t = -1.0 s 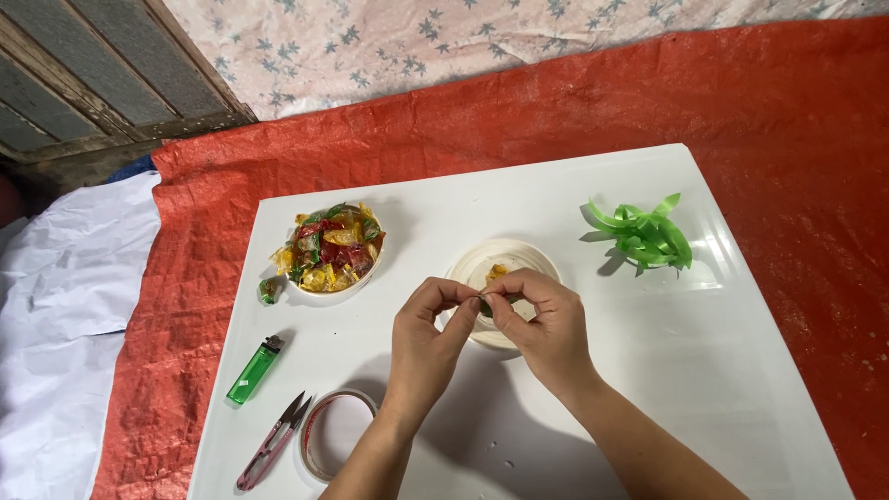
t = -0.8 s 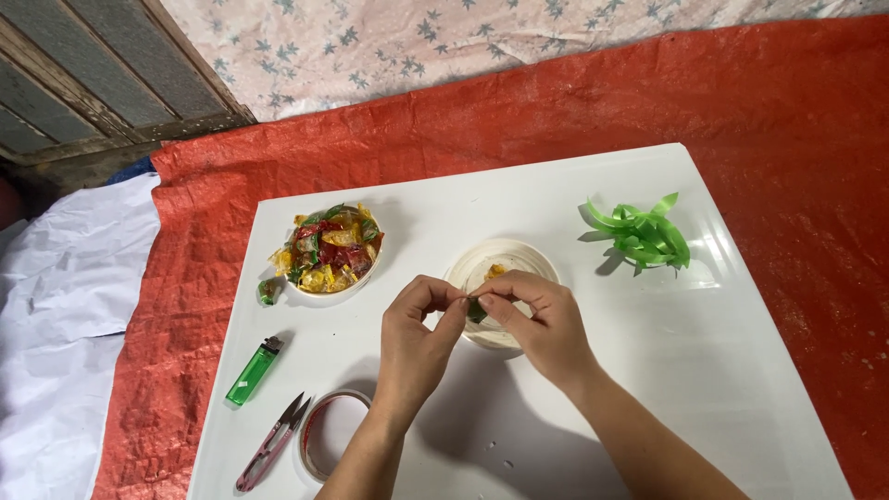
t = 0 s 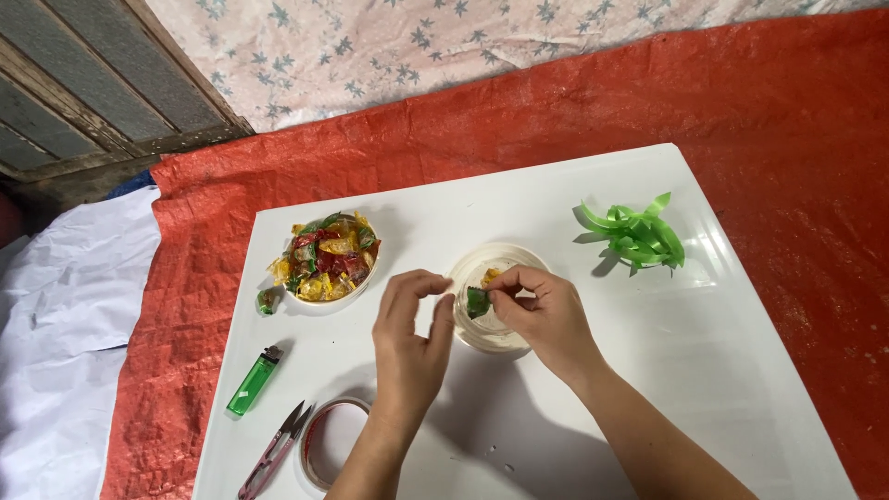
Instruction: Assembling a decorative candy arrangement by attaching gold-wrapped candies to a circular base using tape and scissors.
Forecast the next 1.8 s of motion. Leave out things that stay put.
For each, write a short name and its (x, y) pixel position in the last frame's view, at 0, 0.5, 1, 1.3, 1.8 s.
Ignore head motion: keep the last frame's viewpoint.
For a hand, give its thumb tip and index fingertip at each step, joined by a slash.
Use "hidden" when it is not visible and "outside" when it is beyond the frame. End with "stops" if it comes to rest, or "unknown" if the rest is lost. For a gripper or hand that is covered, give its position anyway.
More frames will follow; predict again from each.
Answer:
left hand: (447, 293)/(454, 282) (465, 309)/(469, 306) (466, 316)/(472, 313) stops

